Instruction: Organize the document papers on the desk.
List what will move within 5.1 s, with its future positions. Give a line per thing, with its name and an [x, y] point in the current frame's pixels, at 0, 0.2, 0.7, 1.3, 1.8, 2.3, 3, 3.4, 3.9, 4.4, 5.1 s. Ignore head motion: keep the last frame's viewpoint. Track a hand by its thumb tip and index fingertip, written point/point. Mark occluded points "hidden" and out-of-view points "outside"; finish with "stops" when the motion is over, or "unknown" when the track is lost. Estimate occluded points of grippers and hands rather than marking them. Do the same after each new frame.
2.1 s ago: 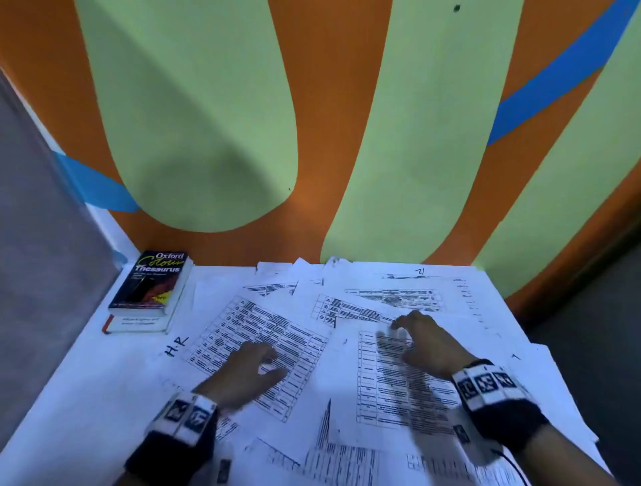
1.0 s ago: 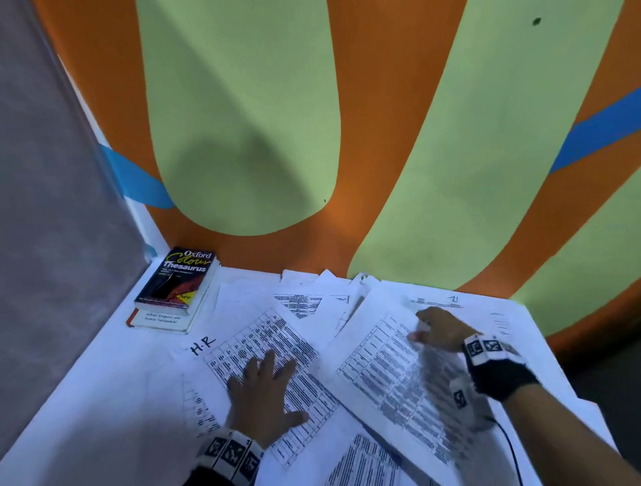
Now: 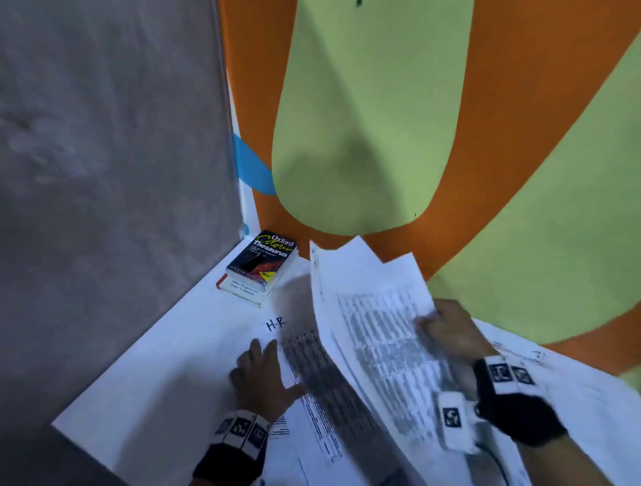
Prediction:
stack of printed papers: [386, 351] [337, 395] [361, 329] [432, 262] [431, 299] [410, 279] [283, 201] [281, 189] [321, 194] [335, 222] [340, 230]
printed sheet marked H.R: [316, 386] [259, 345] hidden hidden hidden hidden hidden hidden hidden hidden hidden
printed table sheets: hidden hidden [364, 385] [364, 385] [364, 385] [364, 385] [290, 385] [342, 367] [433, 413] [453, 369] [419, 411]
left hand: [313, 379]/[273, 339] [281, 384]/[249, 339] [307, 347]/[268, 314] [379, 256]/[355, 210] [405, 288]/[385, 256] [374, 281]/[362, 296] [258, 227]/[245, 239] [261, 223]/[239, 238] [308, 225]/[278, 263] [318, 245]/[286, 281] [330, 260]/[303, 297]
right hand: [418, 323]/[424, 331] [364, 354]/[376, 348] [395, 303]/[396, 298] [474, 282]/[512, 242] [475, 305]/[506, 275] [433, 356]/[453, 324] [311, 350]/[313, 322] [361, 333]/[361, 330] [466, 403]/[491, 419] [487, 363]/[499, 372] [441, 430]/[485, 417]

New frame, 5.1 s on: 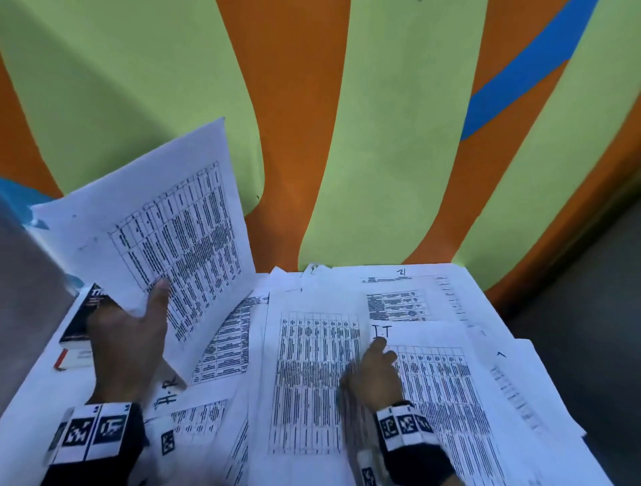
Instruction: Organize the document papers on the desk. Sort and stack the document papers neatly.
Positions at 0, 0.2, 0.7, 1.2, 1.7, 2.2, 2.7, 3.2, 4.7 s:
stack of printed papers: [165, 246] [167, 245] [196, 246] [221, 252] [236, 266] [344, 294] [327, 279] [325, 225] [213, 257]
printed table sheets: [312, 381] [319, 379] [422, 393] [412, 393] [434, 367] hidden hidden hidden hidden
printed sheets marked I.T: hidden hidden [354, 338] [354, 338] [354, 338] [354, 338] [354, 338] [354, 338] [358, 322]
left hand: [170, 281]/[150, 337] [168, 280]/[153, 332] [197, 279]/[174, 327] [220, 289]/[193, 312] [225, 292]/[212, 317] [283, 281]/[293, 283] [276, 279]/[274, 263] [276, 260]/[269, 257] [179, 267]/[175, 268]
right hand: [352, 375]/[379, 344] [361, 372]/[367, 367] [463, 388]/[472, 388] [449, 395]/[468, 374] [459, 362]/[466, 353] [399, 282]/[393, 276] [374, 268]/[403, 224] [370, 246]/[386, 247] [382, 296]/[378, 278]

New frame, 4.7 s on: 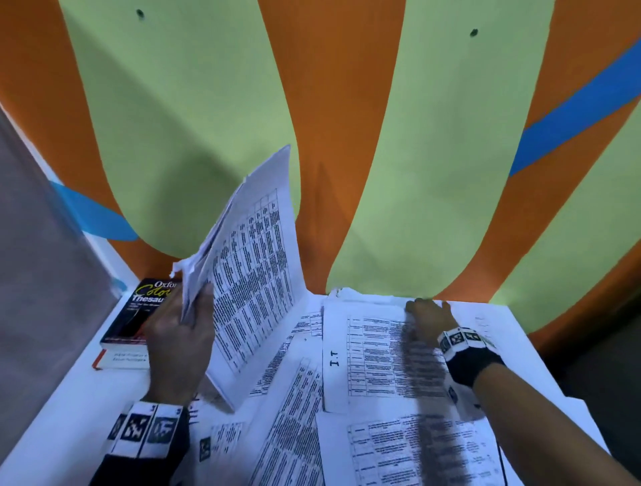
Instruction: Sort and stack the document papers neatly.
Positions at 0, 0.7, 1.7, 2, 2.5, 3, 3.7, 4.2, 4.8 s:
stack of printed papers: [245, 281] [259, 283] [237, 291] [232, 292] [213, 291] [207, 299] [225, 304] [328, 319] [328, 315]
printed sheets marked I.T: [386, 359] [420, 401] [400, 463] [401, 403] [347, 410] [326, 397] [358, 294] hidden hidden
left hand: [213, 288]/[209, 288] [219, 287]/[215, 304] [198, 294]/[197, 305] [191, 290]/[189, 295] [173, 299]/[173, 302] [168, 301]/[167, 306] [216, 293]/[215, 306] [277, 313]/[282, 308] [298, 296]/[265, 317]
right hand: [413, 331]/[409, 310] [452, 362]/[447, 361] [440, 420]/[439, 427] [452, 356]/[466, 366] [382, 419]/[395, 436] [373, 411]/[380, 395] [416, 297]/[425, 302] [383, 300]/[384, 281] [379, 284]/[393, 273]

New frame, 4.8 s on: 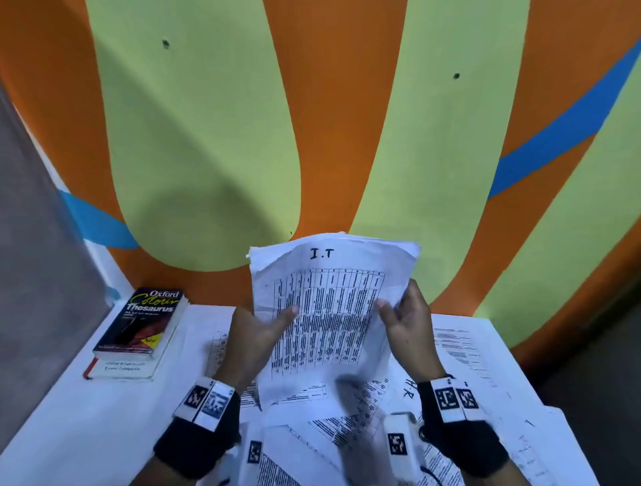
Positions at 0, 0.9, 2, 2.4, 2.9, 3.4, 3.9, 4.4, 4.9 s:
stack of printed papers: [325, 321] [187, 233] [167, 245] [160, 247] [196, 257] [212, 260] [213, 273] [208, 285] [181, 285]
printed sheets marked H-R: hidden [252, 369] [340, 343] [311, 398] [319, 392] [359, 403] [322, 432] [309, 428] [287, 333]
left hand: [298, 303]/[267, 322] [146, 234]/[143, 244] [121, 245]/[130, 253] [125, 246]/[120, 241] [160, 250]/[162, 251] [176, 256]/[175, 270] [174, 263]/[176, 266] [167, 277]/[161, 291] [150, 286]/[143, 295]
right hand: [374, 292]/[385, 282] [280, 348]/[281, 325] [371, 310]/[373, 312] [346, 377]/[359, 364] [356, 360]/[354, 330] [399, 370]/[404, 371] [324, 366]/[300, 365] [314, 368]/[305, 361] [335, 302]/[320, 290]

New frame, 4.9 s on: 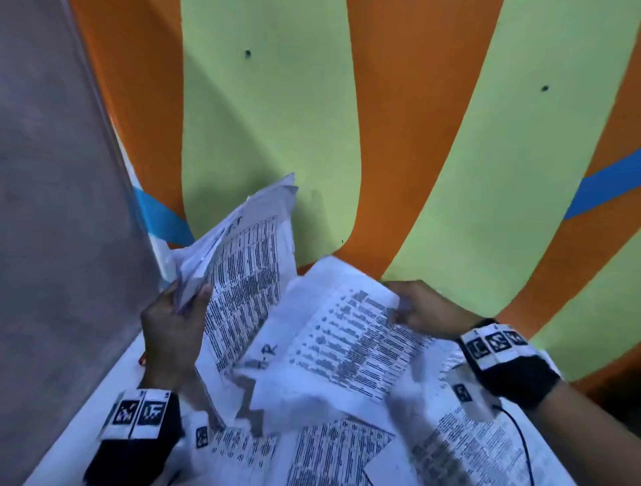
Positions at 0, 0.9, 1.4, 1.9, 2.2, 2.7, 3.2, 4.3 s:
stack of printed papers: [240, 286] [367, 348] [379, 330] [381, 307] [379, 298] [375, 311] [354, 305] [265, 254]
left hand: [214, 284]/[205, 292] [336, 323]/[328, 309] [350, 318]/[325, 308] [346, 298]/[333, 304] [356, 291]/[341, 301] [351, 297]/[330, 309] [316, 302]/[310, 317] [238, 269]/[222, 264]
right hand: [387, 317]/[372, 302] [404, 352]/[406, 324] [417, 313]/[455, 264] [426, 281]/[489, 229] [422, 297]/[438, 271] [413, 308]/[429, 281] [416, 386]/[415, 351] outside

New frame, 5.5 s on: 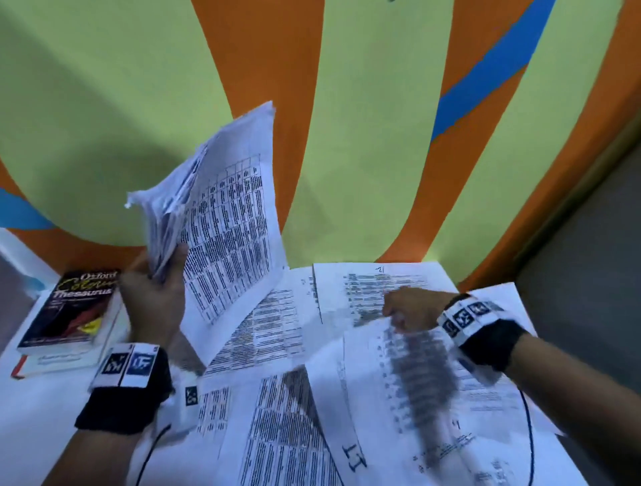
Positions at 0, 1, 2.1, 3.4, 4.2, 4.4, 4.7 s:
stack of printed papers: [220, 235] [180, 234] [18, 233] [250, 217] [263, 259] [259, 234] [266, 258]
printed sheets marked 9: [421, 396] [310, 336] [270, 242] hidden hidden hidden hidden
left hand: [185, 246]/[182, 245] [139, 245]/[134, 246] outside [205, 221]/[182, 231] [216, 237]/[197, 268] [212, 216]/[211, 220] [234, 248]/[224, 264]
right hand: [396, 325]/[394, 328] [318, 284]/[317, 278] [301, 200]/[305, 203] [296, 209]/[306, 180] [308, 231]/[317, 211] [314, 204]/[313, 204] [315, 242]/[315, 222]

